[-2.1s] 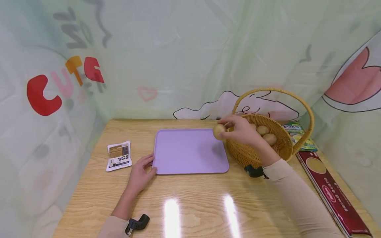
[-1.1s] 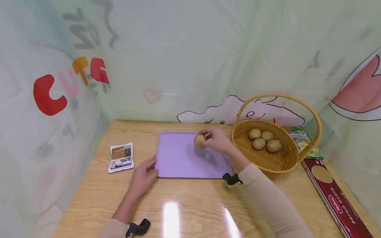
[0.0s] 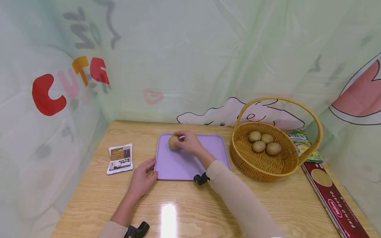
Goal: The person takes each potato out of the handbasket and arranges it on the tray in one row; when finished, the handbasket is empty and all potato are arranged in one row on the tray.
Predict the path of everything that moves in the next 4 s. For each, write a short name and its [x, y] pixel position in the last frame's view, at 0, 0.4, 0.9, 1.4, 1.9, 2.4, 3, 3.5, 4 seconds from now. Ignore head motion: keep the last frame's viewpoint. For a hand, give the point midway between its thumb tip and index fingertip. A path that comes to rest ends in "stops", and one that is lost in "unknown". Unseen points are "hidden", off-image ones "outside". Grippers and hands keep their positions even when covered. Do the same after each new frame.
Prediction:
right hand: [182, 139] [177, 136] [177, 135] [183, 134] [199, 124] [218, 122] [243, 123] [254, 124] [260, 126]

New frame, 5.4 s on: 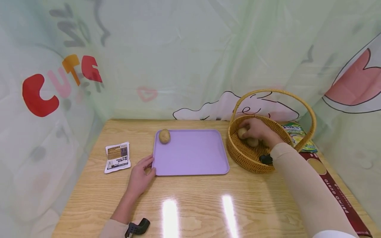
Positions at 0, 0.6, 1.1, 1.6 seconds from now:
brown potato: [243, 133] [248, 127] [249, 126] [236, 126]
right hand: [249, 132] [254, 126] [257, 125] [244, 125]

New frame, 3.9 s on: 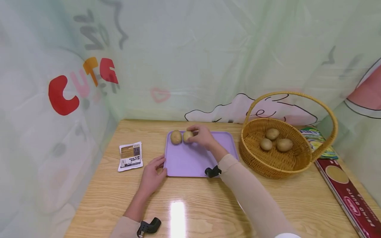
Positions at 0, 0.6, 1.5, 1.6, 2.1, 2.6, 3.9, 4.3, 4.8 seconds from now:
right hand: [196, 135] [200, 135] [226, 127] [230, 126] [248, 124] [261, 124] [273, 140] [272, 141] [269, 139]

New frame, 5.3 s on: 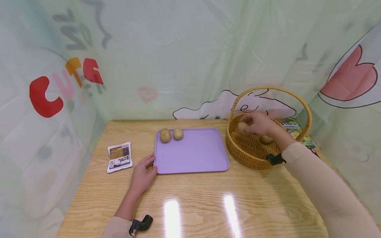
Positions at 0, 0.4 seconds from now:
brown potato: [243, 127] [234, 125]
right hand: [250, 125] [241, 124]

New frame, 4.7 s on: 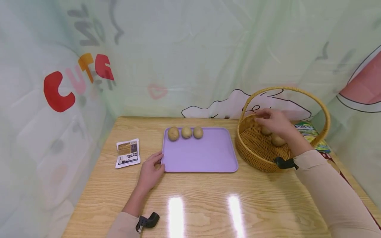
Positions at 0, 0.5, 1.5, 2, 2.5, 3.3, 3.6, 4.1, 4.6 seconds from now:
brown potato: [266, 130] [266, 130] [261, 132] [261, 131] [255, 127] [226, 131] [216, 132] [209, 132] [209, 133]
right hand: [263, 117] [277, 122] [266, 128] [268, 126] [261, 125] [233, 129] [223, 129] [216, 129] [217, 129]

